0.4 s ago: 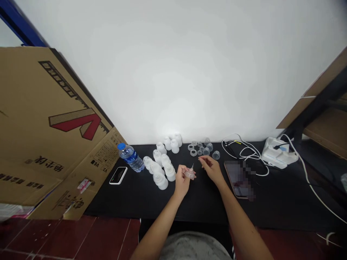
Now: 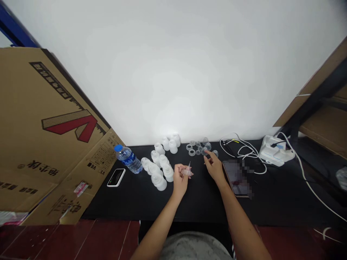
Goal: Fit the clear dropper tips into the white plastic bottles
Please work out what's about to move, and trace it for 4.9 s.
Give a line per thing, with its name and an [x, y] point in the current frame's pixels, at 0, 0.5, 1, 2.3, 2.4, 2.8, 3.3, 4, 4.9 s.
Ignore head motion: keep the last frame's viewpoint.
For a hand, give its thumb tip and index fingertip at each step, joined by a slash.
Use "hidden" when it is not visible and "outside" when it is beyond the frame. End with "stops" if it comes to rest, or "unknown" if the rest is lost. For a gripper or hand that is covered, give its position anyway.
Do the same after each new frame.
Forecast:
clear dropper tip with collar: [188, 172] [189, 171] [193, 172] [208, 164] [205, 164] [201, 162] stops
white plastic bottle: [173, 147] [173, 147] [171, 148] [192, 170] stops
left hand: [188, 169]/[184, 169] [189, 169]/[191, 170] [191, 173]/[192, 170] [194, 173]/[191, 164] stops
right hand: [205, 156]/[204, 151] [191, 156]/[188, 156] [173, 148]/[173, 148] [211, 157]/[208, 155] [208, 158]/[209, 154] [204, 159]/[202, 157] [202, 161]/[203, 156] [203, 160]/[204, 166] [205, 158]/[203, 163]

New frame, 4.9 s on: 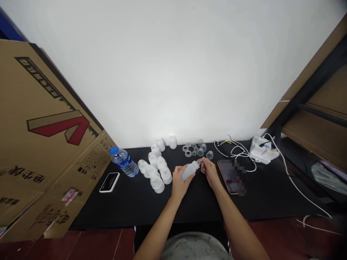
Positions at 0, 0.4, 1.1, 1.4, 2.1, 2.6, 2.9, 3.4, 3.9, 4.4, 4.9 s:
left hand: [192, 174]/[188, 165] [192, 173]/[188, 165] [193, 174]/[189, 165] [193, 174]/[191, 167] [192, 173]/[190, 168] [193, 173]/[193, 170] [192, 175]/[191, 169] [190, 172]/[191, 169] [191, 173]/[191, 168] stops
right hand: [202, 158]/[200, 163] [200, 159]/[199, 163] [199, 161]/[200, 165] [198, 162]/[200, 167] [197, 163]/[193, 161] [196, 164]/[192, 164] [195, 164]/[192, 164] [194, 165]/[190, 162] [197, 162]/[191, 161] [197, 163]/[194, 163] [197, 163]/[198, 166]

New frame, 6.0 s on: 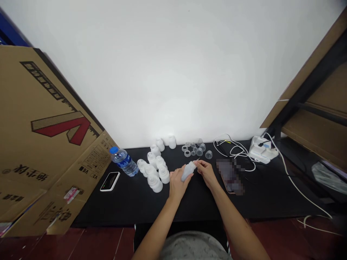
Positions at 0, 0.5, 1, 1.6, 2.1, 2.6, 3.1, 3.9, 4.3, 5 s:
clear dropper tip with collar: [195, 163] [189, 160] [183, 158] [194, 162] [194, 160] [193, 160] [189, 159] [190, 158] hidden hidden
clear plastic cap: [209, 154] [209, 154] [201, 161] [199, 159] [197, 159] [194, 159] [189, 159] [191, 158] [190, 162] [182, 165]
left hand: [190, 173]/[186, 165] [186, 170]/[184, 166] [181, 169]/[185, 172] [188, 171]/[185, 169] [188, 171]/[186, 169] [187, 170]/[185, 169] [185, 171]/[183, 162] [188, 172]/[182, 161] [191, 176]/[187, 162] [159, 194]/[150, 188]
right hand: [195, 162]/[194, 164] [201, 159]/[208, 149] [199, 162]/[199, 155] [202, 157]/[204, 157] [199, 158]/[201, 157] [197, 160]/[196, 157] [187, 172]/[191, 153] [189, 168]/[191, 155] [190, 169]/[191, 157] [182, 174]/[185, 170]

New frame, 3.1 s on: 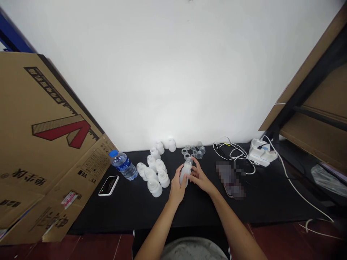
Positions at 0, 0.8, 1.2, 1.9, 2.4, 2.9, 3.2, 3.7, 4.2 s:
white plastic bottle: [185, 174] [189, 173] [190, 172] [177, 175] [163, 176] stops
clear plastic cap: [189, 162] [191, 162] [190, 166] [178, 169] [163, 171] stops
left hand: [185, 174]/[183, 165] [188, 176]/[182, 164] [191, 180]/[187, 166] [158, 199]/[150, 192] [152, 191]/[149, 188] [147, 193]/[141, 186] [145, 197]/[140, 187] [144, 198]/[137, 191] [143, 200]/[136, 198]
right hand: [188, 175]/[191, 156] [189, 172]/[191, 158] [190, 172]/[191, 161] [182, 177]/[185, 174] [174, 179]/[173, 171] [174, 150]/[172, 141] [174, 150]/[173, 142] [192, 150]/[190, 145] [195, 155]/[193, 155]

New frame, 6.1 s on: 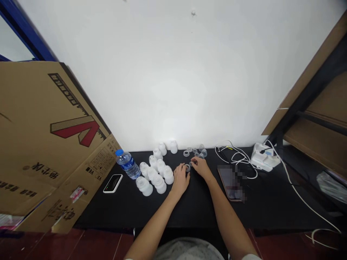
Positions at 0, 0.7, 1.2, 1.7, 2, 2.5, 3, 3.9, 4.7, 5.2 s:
clear collar ring: [188, 168] [181, 165] [181, 165] [182, 166] [183, 166] [183, 166] [183, 168] [185, 166] [185, 164] [188, 162]
clear dropper tip: [191, 163] [185, 167] [183, 168] [184, 168] [185, 166] [185, 166] [186, 166] [184, 164] [185, 163] [188, 161]
white plastic bottle: [158, 154] [158, 154] [158, 154] [158, 154] [158, 154] [158, 154] [158, 154] [158, 154] [157, 152] [184, 174]
left hand: [187, 173]/[189, 169] [178, 165]/[178, 165] [178, 164]/[179, 164] [178, 164]/[180, 164] [180, 165]/[182, 164] [181, 166]/[185, 165] [184, 171]/[186, 165] [187, 175]/[185, 165] [162, 154]/[159, 147] [183, 170]/[183, 166]
right hand: [192, 163]/[190, 162] [184, 167]/[185, 163] [183, 173]/[185, 169] [184, 166]/[186, 166] [184, 166]/[188, 166] [185, 166]/[184, 167] [186, 167]/[187, 168] [187, 165]/[186, 164] [187, 164]/[183, 165] [189, 163]/[184, 160]

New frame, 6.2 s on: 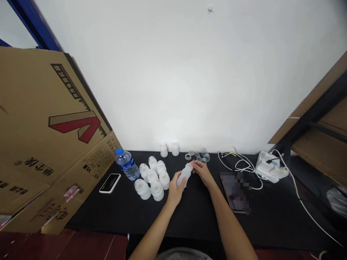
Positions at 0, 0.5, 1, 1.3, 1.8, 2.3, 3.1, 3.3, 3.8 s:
right hand: [191, 163]/[190, 164] [192, 165]/[193, 169] [193, 165]/[195, 169] [192, 165]/[193, 170] [192, 164]/[192, 169] [189, 167]/[186, 169] [190, 164]/[189, 168] [190, 165]/[186, 164] [187, 166]/[185, 170]

